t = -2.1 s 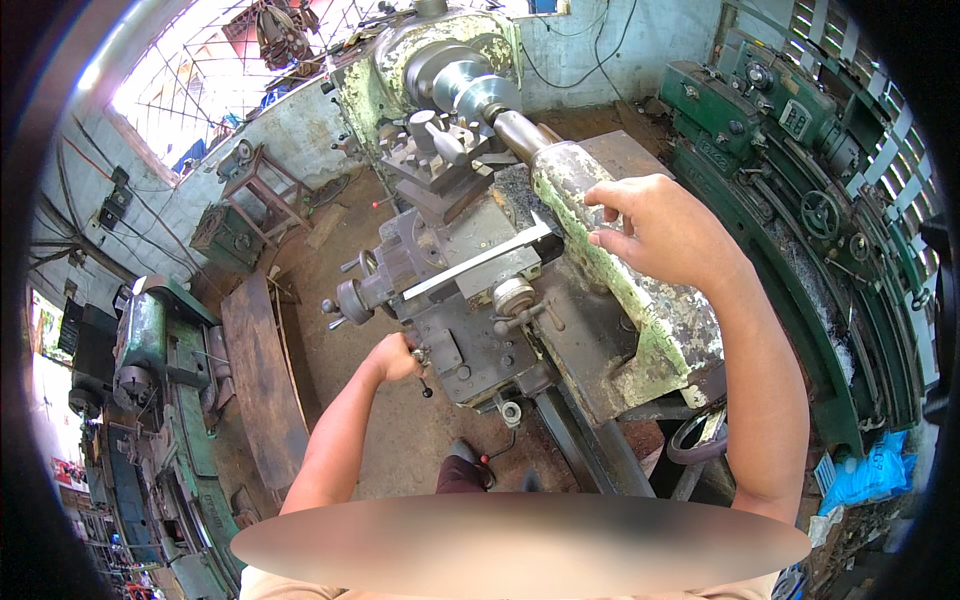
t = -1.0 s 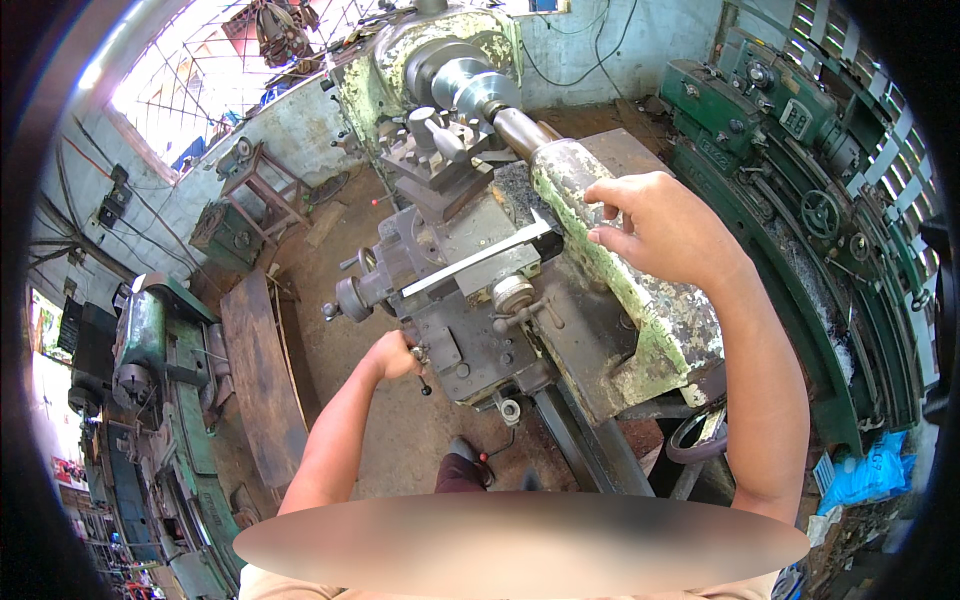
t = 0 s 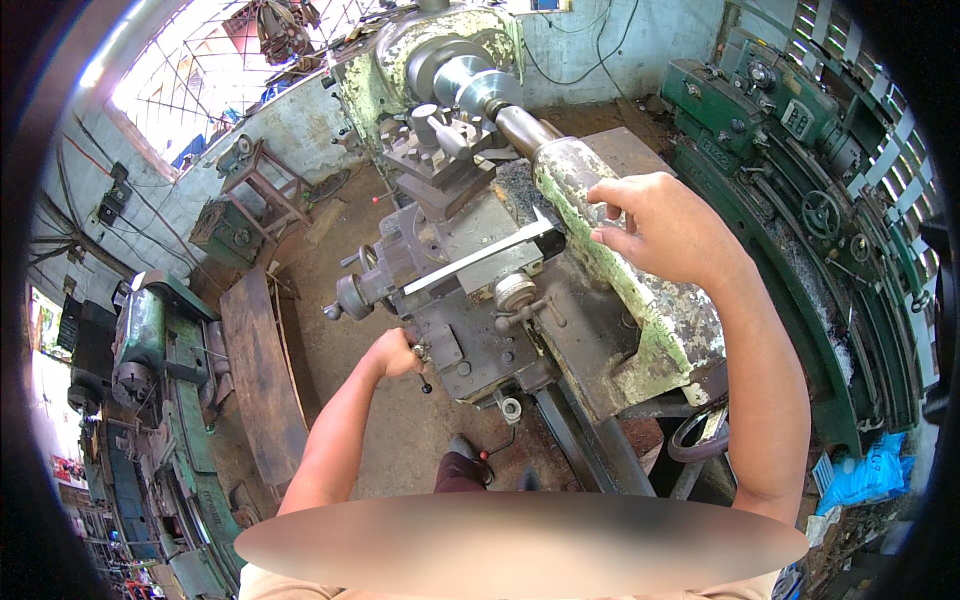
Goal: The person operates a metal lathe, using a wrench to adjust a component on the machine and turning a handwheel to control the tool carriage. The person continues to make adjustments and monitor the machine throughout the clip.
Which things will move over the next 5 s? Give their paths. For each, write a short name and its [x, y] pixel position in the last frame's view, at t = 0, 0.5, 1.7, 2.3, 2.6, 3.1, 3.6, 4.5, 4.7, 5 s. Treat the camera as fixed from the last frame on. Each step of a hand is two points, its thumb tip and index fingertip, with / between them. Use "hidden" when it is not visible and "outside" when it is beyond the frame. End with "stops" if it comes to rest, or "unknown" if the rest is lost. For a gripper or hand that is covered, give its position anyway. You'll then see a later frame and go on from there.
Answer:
left hand: [422, 371]/[413, 357] [422, 371]/[413, 357] [423, 371]/[414, 356] [427, 371]/[421, 357] [427, 366]/[426, 358] [440, 361]/[436, 353] [434, 359]/[432, 348] [422, 360]/[415, 343] stops
right hand: [601, 235]/[603, 209] [601, 234]/[604, 207] [598, 241]/[595, 211] [599, 260]/[597, 233] [606, 265]/[603, 236] [620, 263]/[613, 237] [580, 297]/[570, 269] [598, 213]/[595, 199] [607, 206]/[605, 190] [611, 204]/[612, 188]

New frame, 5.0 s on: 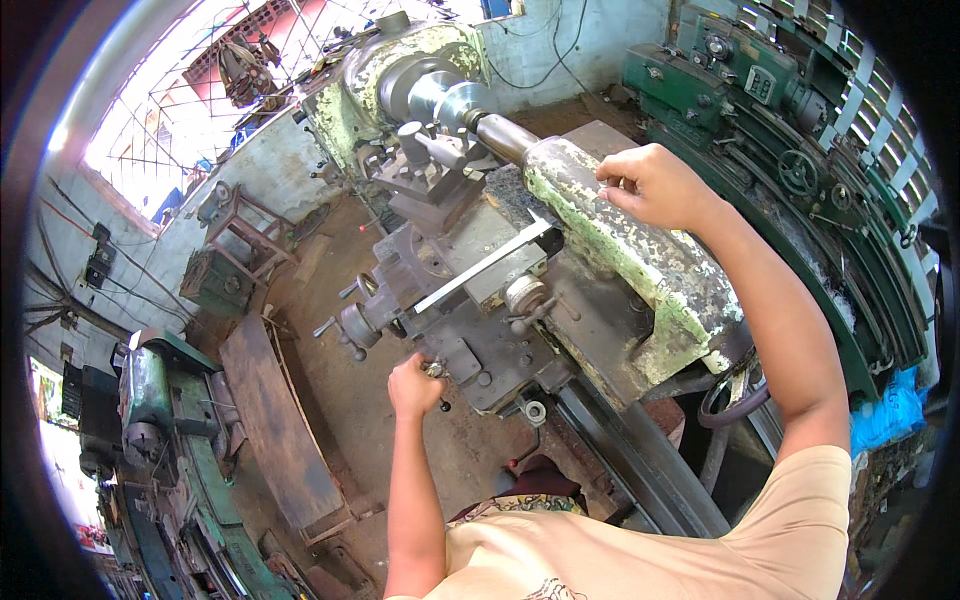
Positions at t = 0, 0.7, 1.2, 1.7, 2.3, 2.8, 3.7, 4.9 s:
right hand: [606, 194]/[604, 179] [607, 200]/[606, 189] [626, 193]/[612, 183] [636, 197]/[621, 189] [634, 195]/[616, 187] [631, 194]/[618, 187] [635, 195]/[617, 189] [630, 190]/[612, 174]

